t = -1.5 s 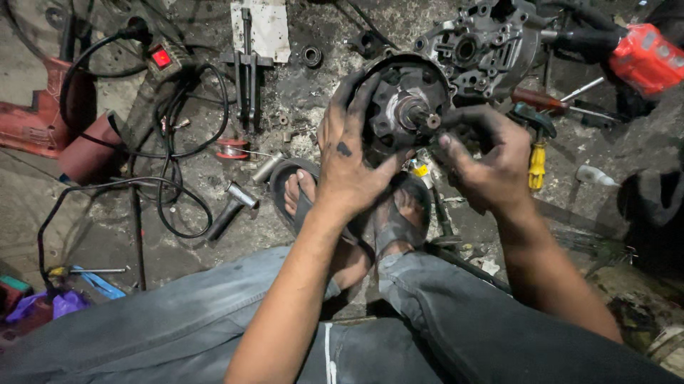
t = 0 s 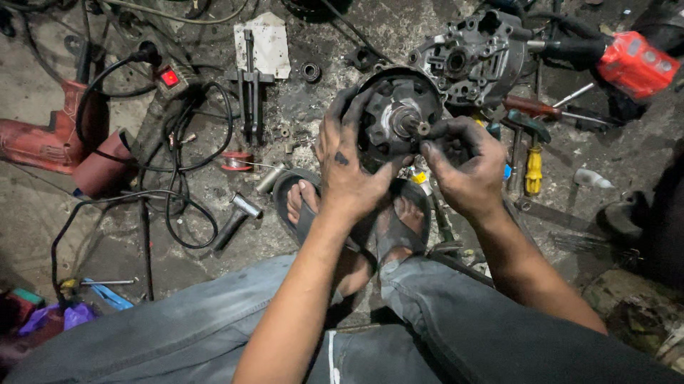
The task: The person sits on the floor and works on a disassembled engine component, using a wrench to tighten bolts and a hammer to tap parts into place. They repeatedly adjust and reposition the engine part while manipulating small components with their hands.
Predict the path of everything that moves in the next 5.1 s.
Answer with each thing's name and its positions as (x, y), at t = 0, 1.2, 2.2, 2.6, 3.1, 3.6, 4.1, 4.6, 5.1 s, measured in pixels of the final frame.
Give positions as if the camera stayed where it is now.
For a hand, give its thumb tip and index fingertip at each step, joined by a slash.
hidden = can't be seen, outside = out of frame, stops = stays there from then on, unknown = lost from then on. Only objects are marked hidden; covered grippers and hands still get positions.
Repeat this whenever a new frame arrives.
left hand: (406, 161)/(363, 92) (414, 152)/(362, 93) (414, 155)/(363, 93) (414, 154)/(359, 96) (356, 155)/(340, 139) (347, 190)/(342, 174) (346, 181)/(343, 169) (349, 181)/(342, 168) (364, 174)/(355, 154)
right hand: (426, 146)/(434, 134) (430, 143)/(437, 133) (432, 139)/(434, 127) (432, 142)/(435, 129) (517, 198)/(518, 191) (515, 180)/(520, 171) (487, 210)/(489, 195) (468, 202)/(475, 185) (459, 210)/(470, 185)

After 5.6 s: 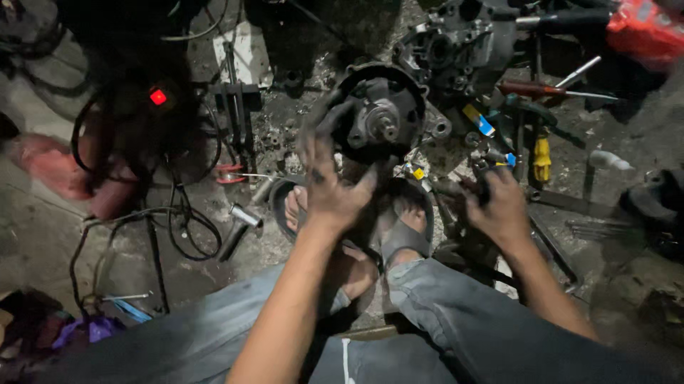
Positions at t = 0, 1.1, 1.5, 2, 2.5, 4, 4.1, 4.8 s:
alternator rotor in round metal housing: (379, 114) (394, 112) (395, 110) (395, 111) (394, 109) (388, 115) (384, 114) (379, 112)
red-handled utility knife: (466, 190) (456, 166) (453, 161) (426, 157) (429, 161) (483, 54) (476, 103) (442, 142)
left hand: (385, 161)/(344, 108) (401, 150)/(398, 106) (408, 151)/(403, 110) (405, 151)/(402, 109) (409, 145)/(401, 104) (390, 154)/(385, 111) (387, 155)/(372, 116) (372, 156)/(372, 136)
right hand: (471, 196)/(481, 178) (441, 169)/(440, 138) (446, 171)/(452, 141) (434, 176)/(438, 153) (428, 176)/(432, 151) (491, 74)/(465, 36) (479, 118)/(463, 83) (442, 163)/(436, 123)

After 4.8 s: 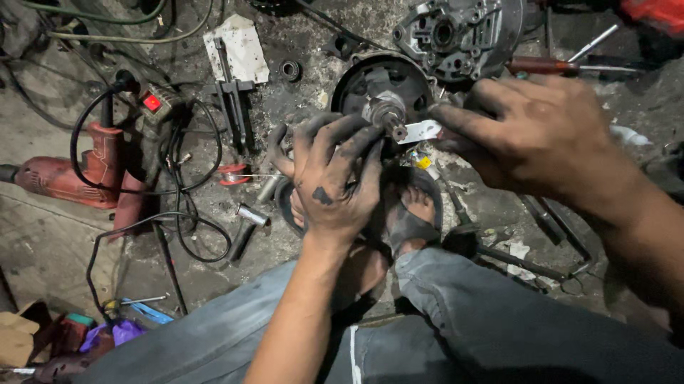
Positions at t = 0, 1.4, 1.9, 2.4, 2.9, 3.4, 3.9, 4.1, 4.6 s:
alternator rotor in round metal housing: (383, 102) (378, 102) (378, 102) (379, 106) (375, 111) (372, 116) (371, 116) (371, 117) (377, 116)
red-handled utility knife: (451, 131) (494, 137) (507, 164) (436, 155) (420, 163) (412, 168) (431, 181) (432, 171) (428, 200)
left hand: (378, 150)/(377, 130) (419, 140)/(396, 140) (341, 187)/(300, 166) (379, 145)/(374, 90) (378, 144)/(378, 105) (364, 151)/(366, 105) (368, 147)/(367, 107) (369, 146)/(366, 105) (372, 150)/(372, 110)
right hand: (451, 152)/(443, 109) (483, 145)/(491, 116) (497, 165)/(495, 145) (429, 156)/(428, 123) (415, 164)/(411, 130) (409, 170)/(401, 143) (417, 149)/(400, 138) (421, 161)/(409, 138) (402, 168)/(401, 142)

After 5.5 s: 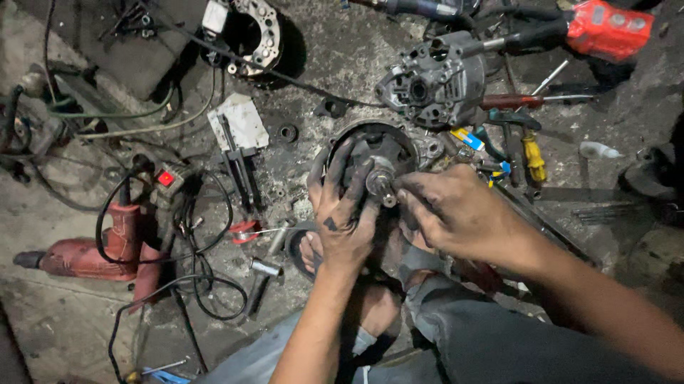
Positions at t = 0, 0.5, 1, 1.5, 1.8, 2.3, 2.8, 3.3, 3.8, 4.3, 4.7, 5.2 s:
red-handled utility knife: (440, 235) (430, 223) (427, 215) (428, 250) (429, 245) (427, 238) (421, 214) (417, 222) (420, 216) (429, 218) (414, 218) (409, 214)
left hand: (377, 194)/(372, 163) (370, 201)/(363, 167) (366, 199)/(360, 165) (369, 198)/(365, 162) (374, 190)/(368, 159) (378, 185)/(372, 158) (367, 196)/(364, 160) (372, 198)/(358, 172) (380, 201)/(374, 165) (386, 208)/(384, 167) (377, 208)/(373, 170) (371, 206)/(369, 168)
right hand: (408, 200)/(399, 188) (395, 203)/(390, 189) (398, 204)/(390, 189) (395, 216)/(390, 199) (397, 208)/(393, 185) (402, 207)/(407, 195) (412, 223)/(401, 180) (421, 233)/(398, 198) (432, 228)/(411, 204) (439, 231)/(424, 201) (420, 227)/(402, 201) (416, 229)/(390, 190)

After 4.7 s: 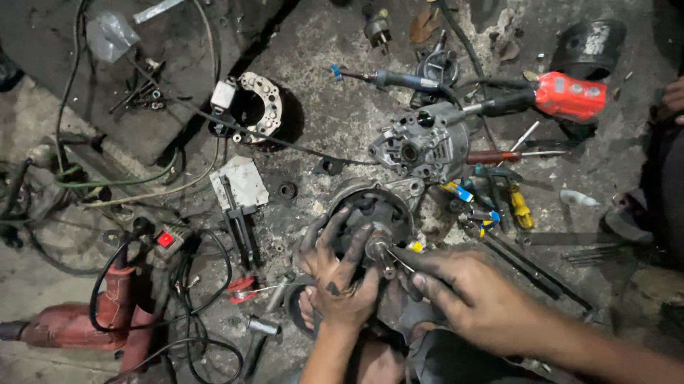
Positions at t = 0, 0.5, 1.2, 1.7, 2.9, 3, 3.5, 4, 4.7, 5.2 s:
alternator rotor in round metal housing: (371, 229) (367, 228) (360, 229) (359, 228) (361, 228) (362, 228) (368, 222) (367, 222) (370, 222) (385, 215)
red-handled utility knife: (413, 272) (408, 269) (407, 248) (419, 246) (423, 303) (420, 303) (412, 270) (423, 267) (407, 270) (457, 233)
left hand: (376, 262)/(371, 226) (369, 260)/(367, 225) (365, 258)/(359, 225) (361, 255)/(356, 222) (369, 251)/(359, 222) (369, 249)/(360, 222) (376, 241)/(363, 219) (370, 248)/(365, 216) (372, 251)/(366, 216) (398, 246)/(393, 209)
right hand: (420, 281)/(400, 255) (416, 284)/(388, 245) (415, 267)/(376, 237) (422, 260)/(388, 228) (405, 280)/(384, 248) (405, 281)/(386, 248) (407, 270)/(381, 228) (415, 268)/(399, 235) (408, 281)/(394, 231) (475, 245)/(422, 208)

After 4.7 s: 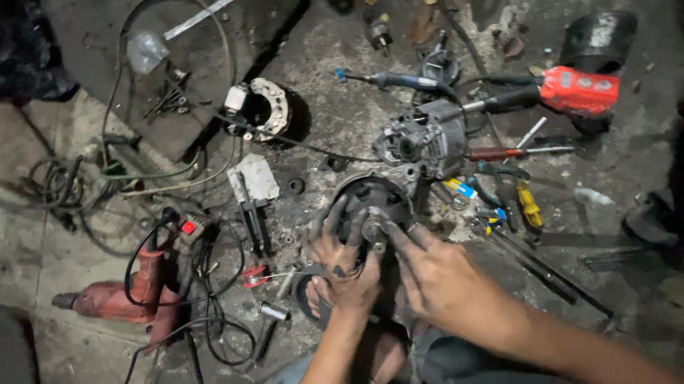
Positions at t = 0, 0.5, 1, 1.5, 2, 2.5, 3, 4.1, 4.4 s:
alternator rotor in round metal housing: (372, 215) (386, 210) (393, 205) (395, 202) (395, 205) (372, 210) (358, 212) stops
red-handled utility knife: (404, 261) (459, 229) (466, 209) (479, 212) (450, 219) (419, 219) (390, 219) (388, 226) (390, 238)
left hand: (375, 244)/(367, 209) (400, 240)/(392, 203) (409, 240)/(398, 200) (416, 239)/(404, 198) (408, 239)/(399, 201) (380, 237)/(370, 205) (362, 235)/(353, 207) stops
right hand: (404, 272)/(392, 224) (478, 241)/(426, 204) (511, 203)/(426, 194) (529, 217)/(449, 183) (471, 219)/(431, 192) (419, 225)/(424, 223) (395, 230)/(379, 223) (393, 251)/(384, 225) (392, 258)/(387, 228)

